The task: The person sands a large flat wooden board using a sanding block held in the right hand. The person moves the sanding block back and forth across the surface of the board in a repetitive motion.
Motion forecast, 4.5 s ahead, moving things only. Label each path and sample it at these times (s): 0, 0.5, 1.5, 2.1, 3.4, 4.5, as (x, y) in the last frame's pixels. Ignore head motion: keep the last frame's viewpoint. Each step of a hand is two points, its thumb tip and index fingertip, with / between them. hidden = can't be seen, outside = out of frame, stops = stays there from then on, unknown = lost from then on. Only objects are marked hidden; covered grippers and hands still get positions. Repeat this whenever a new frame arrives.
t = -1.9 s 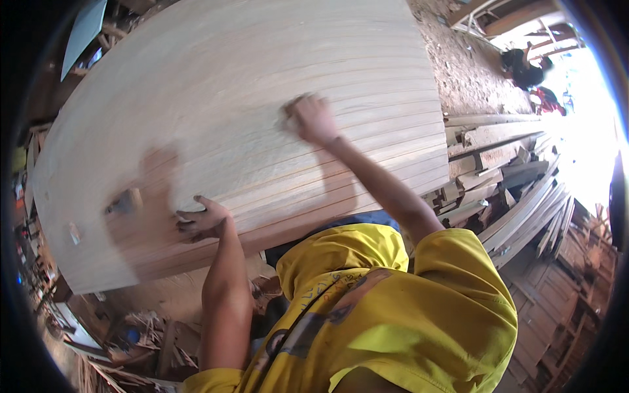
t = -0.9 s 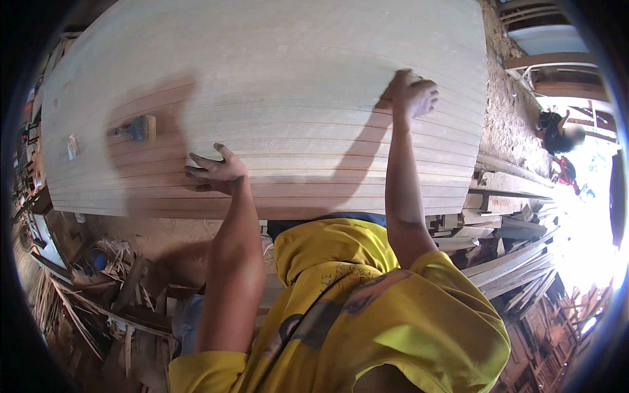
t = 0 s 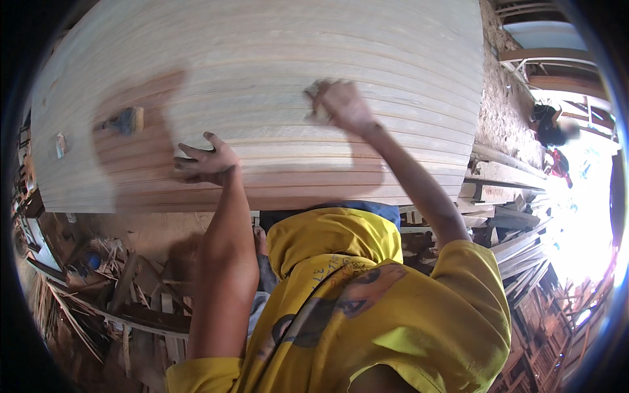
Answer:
sandpaper-wrapped sanding block: (320, 100) (285, 108) (308, 141) (294, 155) (345, 92) (356, 108)
right hand: (314, 103)/(323, 88) (275, 114)/(282, 93) (296, 149)/(297, 125) (289, 154)/(288, 136) (340, 104)/(346, 90) (360, 126)/(363, 115)

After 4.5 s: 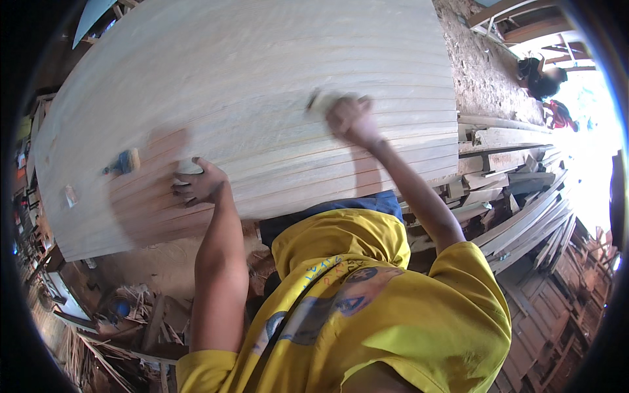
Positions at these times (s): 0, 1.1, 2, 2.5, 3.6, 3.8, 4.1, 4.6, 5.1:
sandpaper-wrapped sanding block: (324, 104) (329, 97) (366, 126) (393, 128) (339, 105) (335, 112) (366, 110) (356, 132) (370, 127)
left hand: (194, 158)/(172, 177) (195, 158)/(173, 178) (192, 158)/(169, 175) (184, 169)/(168, 176) (193, 160)/(173, 175) (189, 156)/(168, 172) (188, 151)/(167, 166) (189, 148)/(168, 164) unknown
right hand: (334, 120)/(333, 109) (339, 116)/(339, 100) (361, 143)/(373, 131) (380, 134)/(394, 130) (335, 116)/(339, 103) (330, 117)/(338, 107) (348, 119)/(359, 111) (350, 140)/(359, 131) (355, 135)/(365, 127)

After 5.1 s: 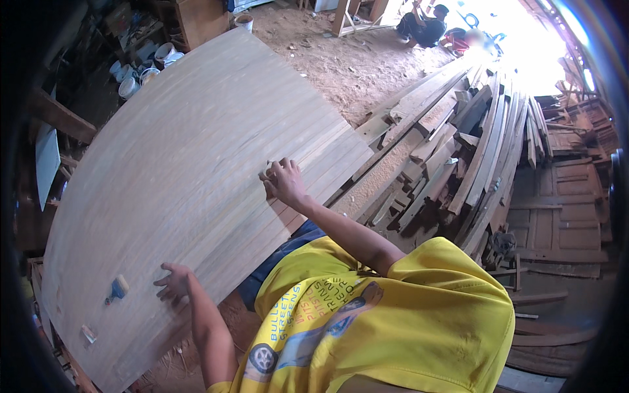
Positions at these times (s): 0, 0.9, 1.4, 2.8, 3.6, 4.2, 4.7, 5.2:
sandpaper-wrapped sanding block: (271, 173) (254, 192) (256, 195) (253, 209) (264, 166) (250, 165) (249, 165) (253, 205)
right hand: (264, 186)/(267, 176) (260, 201)/(258, 189) (258, 201)/(259, 191) (259, 216)/(256, 204) (259, 183)/(261, 170) (246, 180)/(251, 169) (251, 178)/(250, 166) (268, 220)/(255, 203)

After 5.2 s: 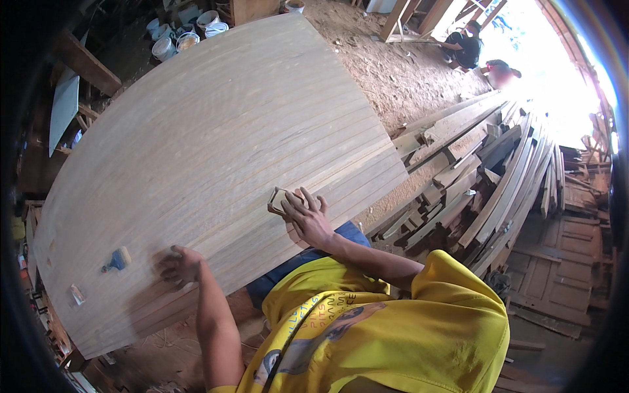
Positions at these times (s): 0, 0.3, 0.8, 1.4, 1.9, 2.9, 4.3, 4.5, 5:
sandpaper-wrapped sanding block: (281, 202) (255, 166) (281, 202) (251, 158) (273, 179) (279, 164) (266, 176) (277, 199) (259, 199)
left hand: (174, 245)/(160, 260) (174, 243)/(159, 260) (176, 250)/(160, 265) (175, 243)/(158, 260) (174, 245)/(152, 262) (138, 214)/(118, 194) (184, 258)/(170, 252) stops
right hand: (293, 221)/(284, 201) (264, 186)/(258, 165) (285, 217)/(281, 202) (254, 172)/(255, 168) (282, 193)/(277, 182) (283, 178)/(283, 167) (268, 189)/(270, 181) (280, 214)/(282, 202) (260, 213)/(265, 201)

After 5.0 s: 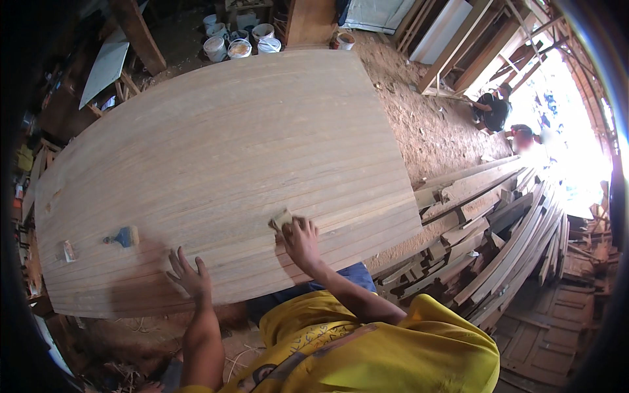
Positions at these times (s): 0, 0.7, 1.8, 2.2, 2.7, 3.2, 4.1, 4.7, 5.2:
sandpaper-wrapped sanding block: (283, 222) (284, 220) (279, 161) (304, 214) (290, 220) (280, 158) (268, 199) (308, 161) (349, 170)
right hand: (281, 235)/(288, 225) (281, 234)/(287, 224) (278, 173)/(286, 155) (304, 230)/(311, 215) (292, 236)/(296, 222) (279, 161)/(287, 152) (269, 215)/(272, 204) (301, 169)/(311, 162) (339, 177)/(351, 170)

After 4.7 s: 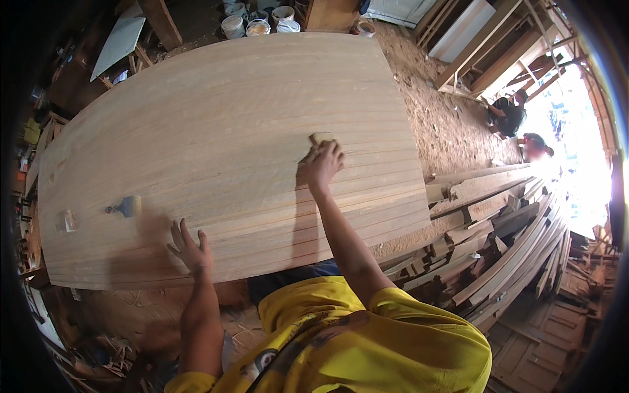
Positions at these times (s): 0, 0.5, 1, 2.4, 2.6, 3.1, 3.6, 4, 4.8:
sandpaper-wrapped sanding block: (322, 141) (362, 155) (305, 193) (282, 217) (352, 156) (280, 223) (317, 167) (346, 153) (358, 155)
right hand: (314, 149)/(325, 143) (352, 160)/(365, 155) (309, 208)/(310, 196) (285, 233)/(287, 218) (345, 161)/(354, 159) (288, 240)/(286, 226) (311, 181)/(319, 170) (340, 167)/(348, 157) (352, 163)/(360, 157)

